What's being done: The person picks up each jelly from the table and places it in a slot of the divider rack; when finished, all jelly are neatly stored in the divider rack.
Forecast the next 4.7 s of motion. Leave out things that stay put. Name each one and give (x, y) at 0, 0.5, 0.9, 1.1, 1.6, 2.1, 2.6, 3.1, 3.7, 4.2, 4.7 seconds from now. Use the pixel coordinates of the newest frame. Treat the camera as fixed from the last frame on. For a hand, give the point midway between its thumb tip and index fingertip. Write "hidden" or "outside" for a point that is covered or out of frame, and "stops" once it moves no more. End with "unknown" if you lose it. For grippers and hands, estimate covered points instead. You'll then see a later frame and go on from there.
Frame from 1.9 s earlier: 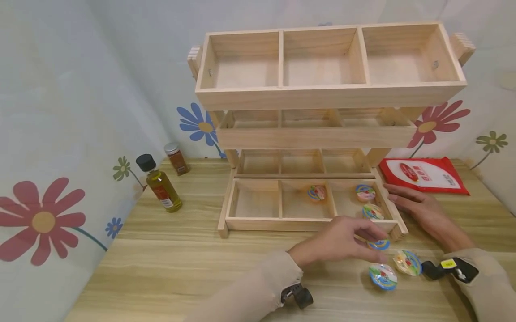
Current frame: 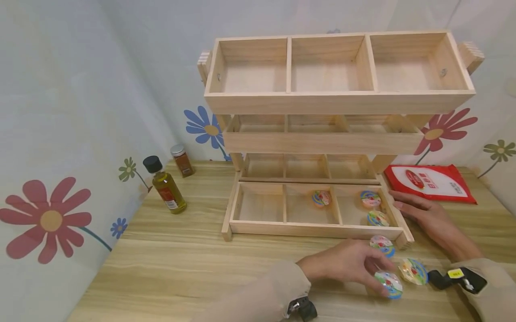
jelly cup with blue-green lid: (389, 285) (389, 286) (388, 285) (388, 286) (388, 285) (388, 284) (387, 272) (374, 244) (342, 215) (331, 207) (325, 207)
left hand: (382, 280) (380, 282) (380, 281) (380, 281) (380, 281) (379, 281) (378, 266) (362, 243) (336, 214) (326, 206) (321, 206)

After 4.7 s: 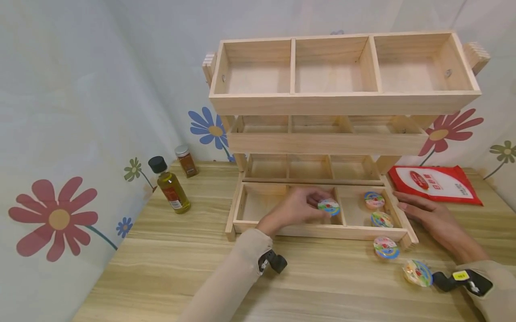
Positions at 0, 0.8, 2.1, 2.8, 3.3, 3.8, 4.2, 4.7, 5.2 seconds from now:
left hand: (324, 207) (322, 210) (322, 213) (321, 214) (320, 213) (316, 212) (322, 208) (359, 218) (378, 232)

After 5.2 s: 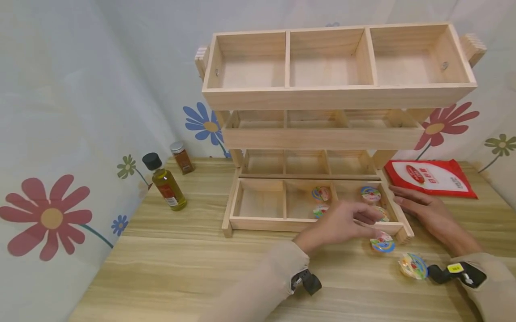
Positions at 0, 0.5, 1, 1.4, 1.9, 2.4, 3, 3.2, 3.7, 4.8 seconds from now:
jelly cup with pink-blue lid: (383, 243) (383, 243) (384, 244) (384, 246) (385, 247) (385, 250) (386, 253) (385, 253) (377, 246) (310, 211)
left hand: (374, 226) (377, 234) (378, 238) (379, 240) (381, 246) (382, 251) (383, 253) (383, 252) (374, 247) (309, 212)

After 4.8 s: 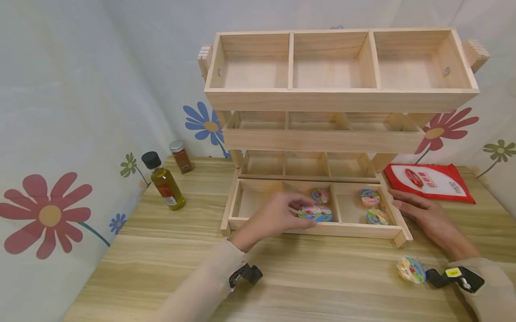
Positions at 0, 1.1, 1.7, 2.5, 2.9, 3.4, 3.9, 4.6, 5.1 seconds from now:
jelly cup with pink-blue lid: (309, 213) (275, 186) (274, 189) (274, 192) stops
left hand: (309, 214) (274, 185) (273, 188) (272, 191) (271, 191) (271, 192) (271, 192) (267, 191) (271, 185)

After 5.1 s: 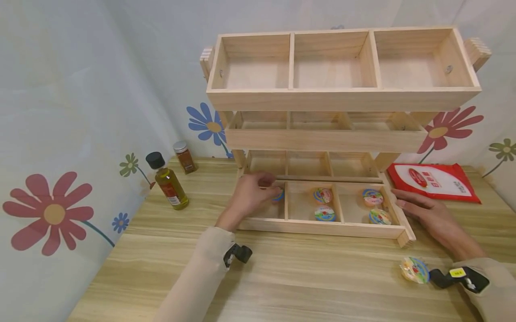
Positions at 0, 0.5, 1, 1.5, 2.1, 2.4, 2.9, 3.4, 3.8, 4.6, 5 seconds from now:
left hand: (273, 185) (298, 193) (332, 209) (361, 224) (385, 239) (393, 247) (401, 257) (404, 264) (406, 267) stops

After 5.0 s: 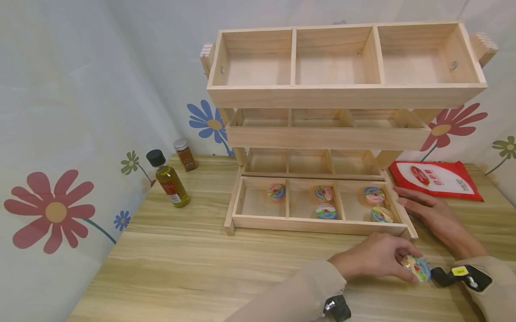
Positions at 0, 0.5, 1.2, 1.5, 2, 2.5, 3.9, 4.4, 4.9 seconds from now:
yellow jelly cup: (417, 268) (416, 268) (411, 261) (397, 255) (348, 225) (304, 203) (273, 195) (274, 198) (273, 203)
left hand: (408, 266) (407, 267) (403, 260) (392, 253) (343, 226) (301, 202) (269, 194) (271, 197) (271, 202)

